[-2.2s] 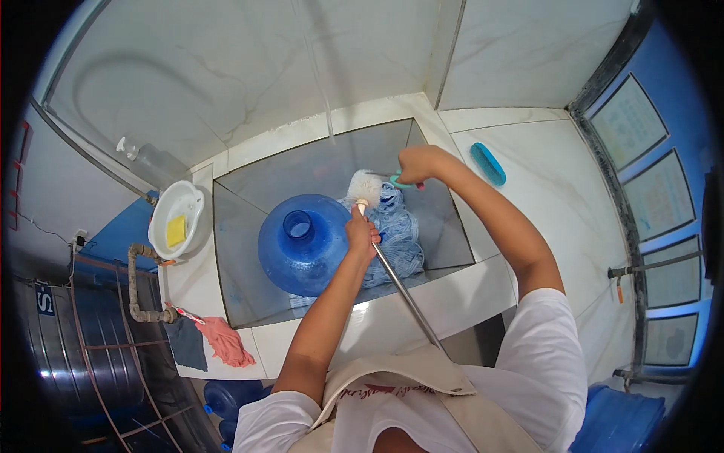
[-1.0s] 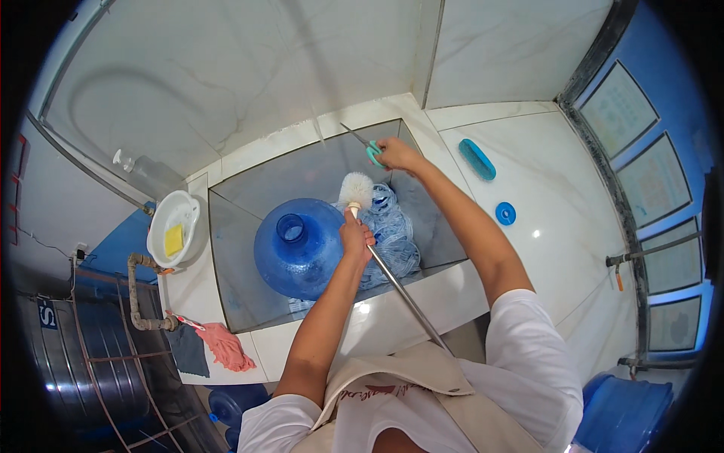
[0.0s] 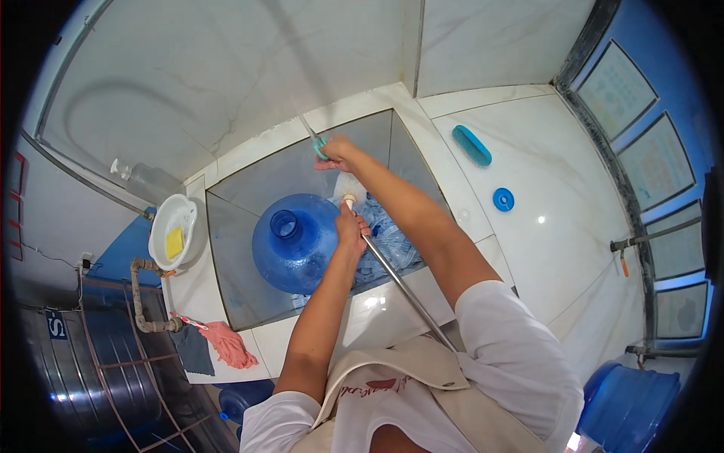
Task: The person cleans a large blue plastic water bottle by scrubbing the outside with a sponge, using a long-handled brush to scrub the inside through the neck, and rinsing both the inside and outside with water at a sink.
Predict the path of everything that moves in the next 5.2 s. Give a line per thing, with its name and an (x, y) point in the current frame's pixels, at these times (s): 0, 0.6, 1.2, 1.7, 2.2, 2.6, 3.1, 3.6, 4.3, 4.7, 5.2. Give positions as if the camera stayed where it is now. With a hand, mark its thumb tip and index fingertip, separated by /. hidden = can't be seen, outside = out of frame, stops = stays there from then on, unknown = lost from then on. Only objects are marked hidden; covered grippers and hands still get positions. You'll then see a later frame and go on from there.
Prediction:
long-handled brush with white bristles: (391, 272) (388, 271) (388, 271) (454, 252) (463, 244) (477, 274) (477, 274) (477, 274) (477, 237) (444, 259) (399, 265)
scissors with mint-green handles: (315, 139) (385, 187) (369, 162) (542, 236) (546, 241) stops
left hand: (336, 200)/(349, 216) (342, 195)/(353, 212) (353, 196)/(363, 212) (432, 151)/(439, 171) (445, 178)/(432, 169) (563, 373)/(575, 361) (563, 390)/(569, 373) (556, 383)/(567, 366) (451, 172)/(433, 177) (419, 167)/(426, 182) (334, 189)/(347, 201)
right hand: (315, 150)/(316, 154) (394, 201)/(407, 198) (375, 173)/(379, 168) (529, 243)/(531, 242) (561, 415)/(555, 415) (627, 377)/(630, 371) (623, 365)/(627, 360) (597, 412)/(601, 410) (506, 230)/(506, 222) (442, 156)/(440, 154) (371, 91)/(370, 91)

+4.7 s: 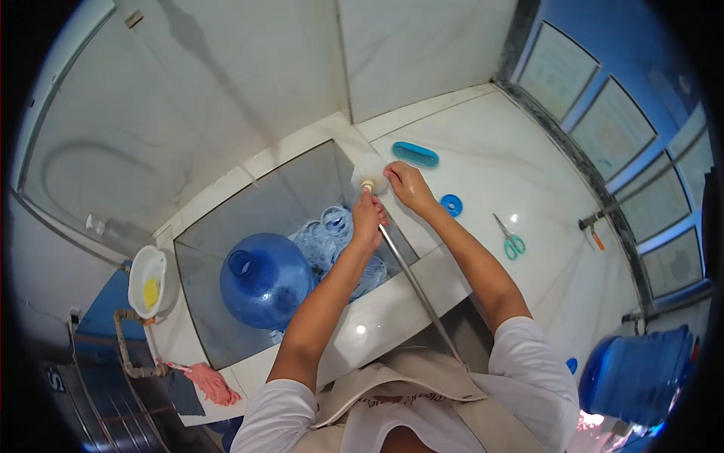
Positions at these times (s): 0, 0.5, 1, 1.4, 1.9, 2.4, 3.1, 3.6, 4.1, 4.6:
long-handled brush with white bristles: (408, 273) (360, 285) (353, 296) (352, 297) (355, 293) (342, 292) (338, 288) (351, 285) (349, 281) (351, 290)
left hand: (365, 188)/(375, 201) (287, 220)/(300, 230) (275, 241)/(288, 250) (276, 239)/(289, 248) (279, 233)/(291, 242) (265, 236)/(277, 245) (271, 231)/(282, 243) (289, 228)/(300, 243) (292, 234)/(305, 245) (293, 239)/(305, 251)
right hand: (387, 172)/(385, 171) (313, 121)/(313, 121) (262, 199)/(268, 195) (263, 202)/(276, 203) (277, 198)/(280, 201) (309, 211)/(304, 211) (330, 223)/(328, 224) (299, 144)/(304, 151) (264, 199)/(267, 199) (267, 174)/(271, 180)

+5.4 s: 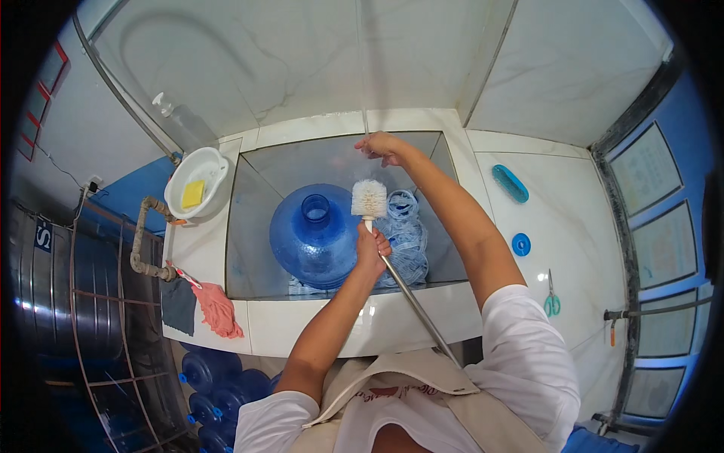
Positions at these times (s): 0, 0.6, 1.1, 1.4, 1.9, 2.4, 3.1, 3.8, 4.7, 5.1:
large blue plastic water bottle: (317, 236) (317, 236) (317, 236) (317, 236) (338, 215) (323, 215) (307, 191) (304, 209) (295, 221) (276, 191)
long-handled brush with white bristles: (406, 290) (409, 247) (446, 149) (493, 144) (495, 238) stops
left hand: (364, 219)/(374, 234) (360, 158)/(372, 164) (378, 137)/(382, 144) (318, 177)/(313, 162) (369, 181)/(351, 154) (361, 180)/(341, 160) (270, 207)/(287, 215) (223, 183)/(238, 189) (219, 196)/(230, 200) (203, 188)/(209, 193)
right hand: (362, 150)/(356, 149) (349, 130)/(348, 135) (441, 146)/(442, 147) (472, 150)/(477, 138) (353, 133)/(349, 140) (339, 159)/(358, 151) (342, 55)/(378, 50) (514, 137)/(508, 138) (519, 160)/(504, 159) (505, 144)/(483, 143)

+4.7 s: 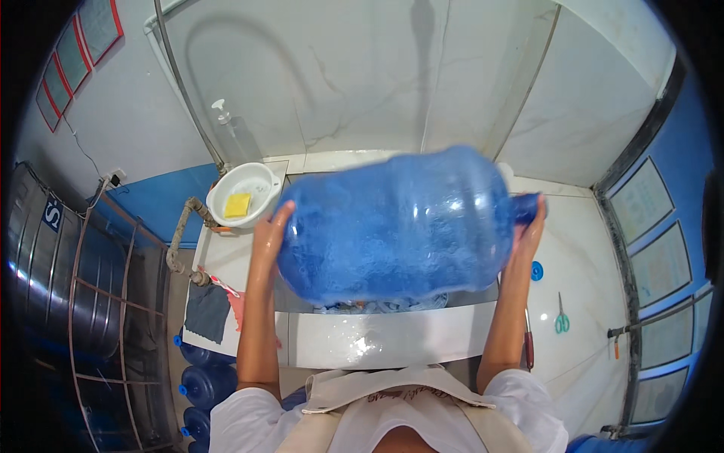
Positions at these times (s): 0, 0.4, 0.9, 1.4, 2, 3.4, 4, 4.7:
large blue plastic water bottle: (396, 225) (384, 200) (348, 240) (346, 267) (346, 255) (355, 246) (345, 256) (392, 231)
left hand: (285, 206)/(287, 213) (273, 195)/(268, 203) (238, 221)/(249, 222) (302, 240)/(294, 232) (284, 221)/(283, 227) (294, 206)/(290, 213) (296, 213)/(293, 222) (310, 182)/(304, 190)
right hand: (539, 195)/(527, 195) (528, 183)/(511, 182) (443, 203)/(421, 204) (392, 250)/(381, 259) (402, 243)/(390, 251) (407, 244)/(397, 252) (383, 227)/(376, 241) (397, 180)/(406, 184)

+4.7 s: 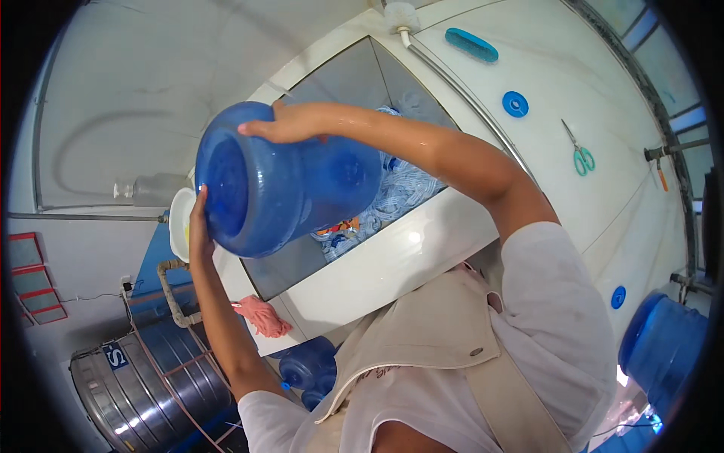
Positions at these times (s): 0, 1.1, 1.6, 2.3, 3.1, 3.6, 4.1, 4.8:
large blue plastic water bottle: (288, 178) (356, 163) (334, 170) (324, 153) (337, 148) (367, 159) (373, 161) (355, 171)
teal oval scrub brush: (472, 45) (472, 45) (472, 45) (472, 45) (478, 47) (365, 87) (382, 140) (304, 128)
orange valve lever: hidden (197, 266) (187, 271) (174, 278) stops
left hand: (203, 188)/(215, 189) (188, 268)/(197, 266) (188, 260)/(201, 258) (294, 149)/(266, 149) (333, 98)/(309, 88) (337, 128)/(311, 122) (336, 143)/(308, 130) (320, 165)/(293, 151)
right hand: (242, 135)/(281, 112) (369, 107)/(372, 87) (338, 121)/(338, 98) (290, 89)/(289, 97) (434, 34)/(440, 27) (380, 81)/(388, 69) (375, 146)/(394, 129) (301, 141)/(320, 122)

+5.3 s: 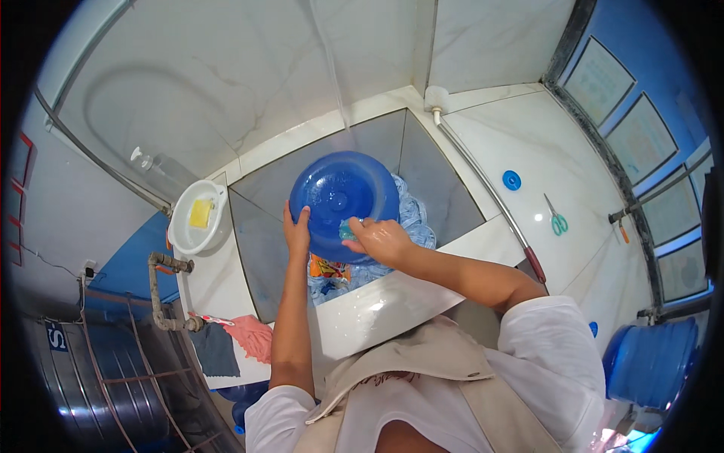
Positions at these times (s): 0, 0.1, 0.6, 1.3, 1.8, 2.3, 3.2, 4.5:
large blue plastic water bottle: (345, 208) (339, 209) (324, 217) (354, 202) (338, 202) (354, 198) stops
teal oval scrub brush: (351, 230) (367, 199) (469, 131) stops
left hand: (304, 208)/(288, 202) (298, 212)/(282, 206) (285, 228)/(269, 233) (326, 168)/(309, 153) (325, 160)/(299, 164) (351, 179)/(337, 160) (330, 148)/(304, 158) (355, 182)/(339, 170)
right hand: (356, 235)/(370, 220) (374, 203)/(389, 191) (373, 123)/(371, 123) (330, 134)/(328, 139) (330, 132)/(328, 141) (323, 133)/(319, 138) (330, 134)/(327, 142) (324, 127)/(319, 132)

